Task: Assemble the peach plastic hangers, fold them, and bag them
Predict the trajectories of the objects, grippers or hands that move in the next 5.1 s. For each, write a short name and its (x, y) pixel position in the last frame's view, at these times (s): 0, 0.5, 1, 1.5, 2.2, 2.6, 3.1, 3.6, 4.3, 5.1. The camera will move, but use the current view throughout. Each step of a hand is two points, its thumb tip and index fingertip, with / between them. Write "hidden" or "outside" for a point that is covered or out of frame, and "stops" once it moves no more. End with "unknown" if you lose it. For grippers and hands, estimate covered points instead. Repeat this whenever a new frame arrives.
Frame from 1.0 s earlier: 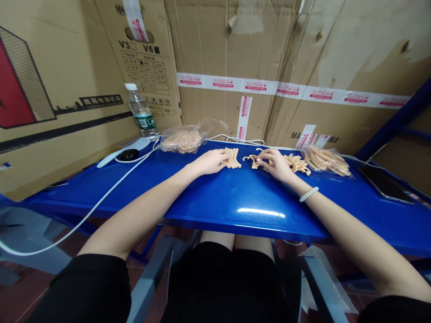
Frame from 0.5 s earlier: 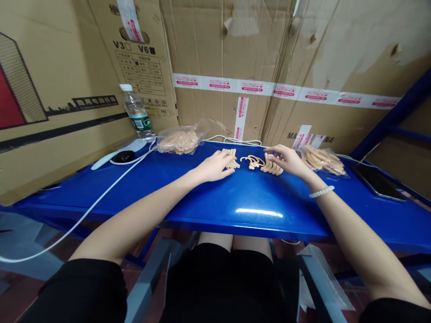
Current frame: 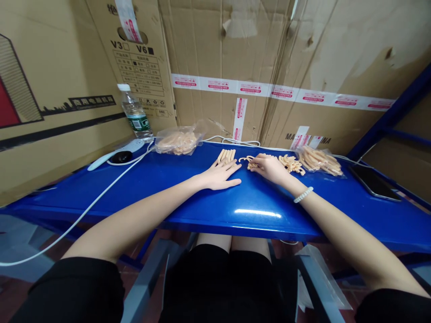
left hand: (242, 181)/(241, 165) (243, 175)/(239, 160) (239, 175)/(240, 160) (241, 171)/(238, 159) (241, 170)/(239, 158) (238, 169)/(237, 159) (238, 168)/(236, 156) (236, 165)/(238, 153) (235, 165)/(239, 156) (222, 159)/(227, 155)
right hand: (251, 168)/(249, 166) (247, 160)/(244, 159) (253, 181)/(253, 163) (282, 166)/(279, 155) (278, 160)/(276, 148) (252, 165)/(247, 155) (247, 157)/(245, 151) (252, 177)/(245, 175) stops

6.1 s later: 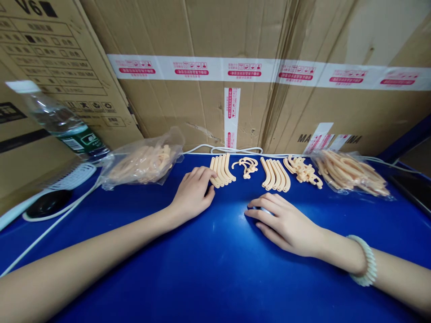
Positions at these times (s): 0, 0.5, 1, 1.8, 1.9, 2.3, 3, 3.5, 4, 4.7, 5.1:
peach plastic hanger arm: (212, 170) (212, 170) (212, 170) (202, 176) (197, 177) (219, 206) (244, 178) (223, 183) (223, 190) (222, 192) (228, 190)
peach plastic hanger hook: hidden hidden hidden (247, 163) (250, 160) (272, 173) (266, 175) (272, 178) (264, 180) (269, 186) (266, 187)
left hand: (209, 186)/(216, 180) (210, 185)/(215, 180) (210, 185)/(215, 182) (215, 188)/(219, 187) (216, 186)/(219, 186) (233, 193)/(236, 194) (247, 196)/(238, 173) (246, 197)/(235, 198) (247, 203)/(237, 207) (252, 208)/(241, 201) (254, 212)/(244, 198)
right hand: (259, 224)/(244, 217) (259, 224)/(244, 216) (259, 223)/(244, 216) (253, 167)/(252, 167) (253, 163)/(254, 162) (266, 175)/(265, 172) (260, 195)/(267, 191) (257, 196)/(255, 195) (256, 201)/(256, 199) (254, 206)/(258, 207) (255, 206)/(253, 204)

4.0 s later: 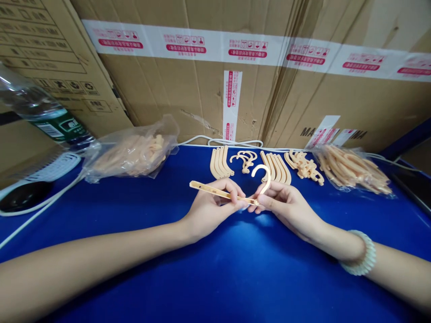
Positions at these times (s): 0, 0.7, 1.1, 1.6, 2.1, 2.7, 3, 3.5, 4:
peach plastic hanger arm: (221, 193) (220, 191) (224, 186) (211, 179) (212, 179) (217, 187) (222, 189) (228, 187) (223, 189)
peach plastic hanger hook: (266, 176) (272, 183) (268, 184) (249, 167) (244, 171) (241, 186) (239, 193) (241, 191) (263, 183)
peach plastic hanger arm: (265, 161) (265, 161) (265, 161) (265, 164) (271, 168) (272, 169) (279, 179) (280, 184) (283, 185)
left hand: (246, 201)/(235, 205) (252, 206)/(240, 198) (254, 210)/(244, 195) (248, 197)/(244, 189) (249, 199)/(244, 191) (252, 205)/(247, 197) (254, 211)/(245, 196) (255, 214)/(245, 200) (254, 211)/(241, 203)
right hand: (256, 199)/(256, 196) (254, 204)/(258, 205) (255, 205)/(253, 202) (264, 184)/(260, 180) (282, 184)/(273, 179) (265, 197)/(265, 175) (261, 205)/(259, 193) (258, 211)/(256, 203) (256, 212)/(257, 205)

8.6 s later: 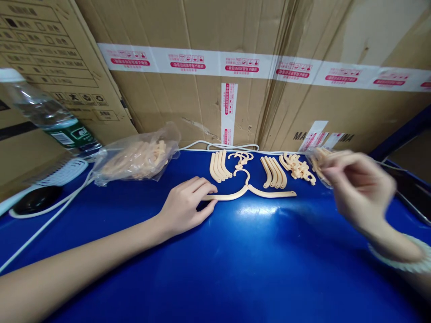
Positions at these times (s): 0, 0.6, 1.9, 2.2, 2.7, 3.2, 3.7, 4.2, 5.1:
peach plastic hanger arm: (212, 168) (212, 168) (212, 168) (212, 168) (212, 168) (213, 168) (206, 168) (200, 162) (210, 198)
peach plastic hanger hook: hidden hidden hidden hidden hidden (245, 156) (240, 158) (259, 157) (267, 186)
left hand: (214, 197)/(216, 195) (214, 200)/(218, 201) (207, 187)/(212, 185) (207, 187)/(217, 182) (208, 186)/(216, 173) (203, 180)/(216, 173) (201, 182)/(212, 182) (201, 176)/(210, 179) (233, 219)/(223, 209)
right hand: (321, 172)/(317, 170) (292, 190)/(291, 191) (293, 194)/(305, 197) (298, 191)/(300, 199) (299, 186)/(310, 196) (257, 164)/(250, 159) (241, 162)/(241, 162) (262, 164)/(265, 160) (253, 209)/(251, 197)

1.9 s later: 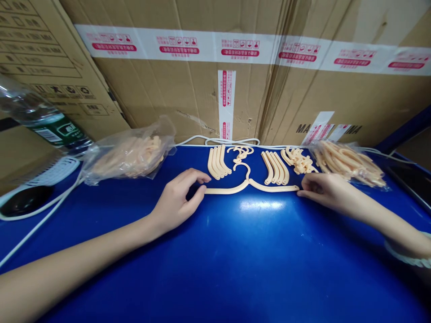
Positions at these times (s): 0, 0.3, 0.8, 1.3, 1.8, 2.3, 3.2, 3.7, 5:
peach plastic hanger arm: (210, 164) (210, 164) (210, 164) (211, 164) (203, 165) (195, 158) (206, 198) (200, 225) (204, 225)
peach plastic hanger hook: hidden hidden hidden (245, 151) (240, 153) (260, 151) (270, 184) (255, 194) (256, 199)
left hand: (204, 185)/(210, 182) (204, 184)/(215, 180) (206, 183)/(214, 170) (200, 177)/(215, 170) (198, 179)/(210, 179) (197, 173)/(207, 177) (232, 219)/(221, 209) (229, 223)/(220, 235) (235, 231)/(227, 230)
right hand: (296, 191)/(309, 194) (302, 188)/(304, 196) (303, 182)/(315, 193) (257, 159)/(250, 154) (241, 157)/(241, 157) (264, 160)/(267, 156) (254, 208)/(252, 195) (244, 221)/(241, 219) (240, 224)/(243, 224)

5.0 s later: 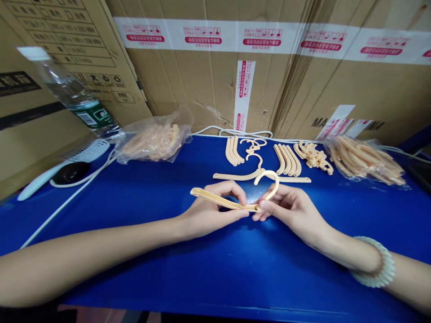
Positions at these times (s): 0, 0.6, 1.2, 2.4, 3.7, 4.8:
peach plastic hanger arm: (223, 201) (223, 201) (236, 183) (224, 175) (230, 181) (234, 179)
peach plastic hanger hook: (273, 180) (273, 183) (261, 186) (240, 181) (248, 190) (277, 155)
peach plastic hanger arm: (281, 160) (281, 160) (281, 160) (266, 155) (287, 190) (294, 182)
left hand: (250, 211)/(243, 209) (251, 211)/(243, 205) (254, 212)/(246, 197) (249, 203)/(239, 188) (251, 211)/(244, 199) (237, 181)/(228, 177)
right hand: (256, 203)/(258, 204) (255, 205)/(257, 209) (256, 203)/(252, 193) (286, 169)/(281, 170) (257, 212)/(258, 209) (308, 190)/(304, 186)

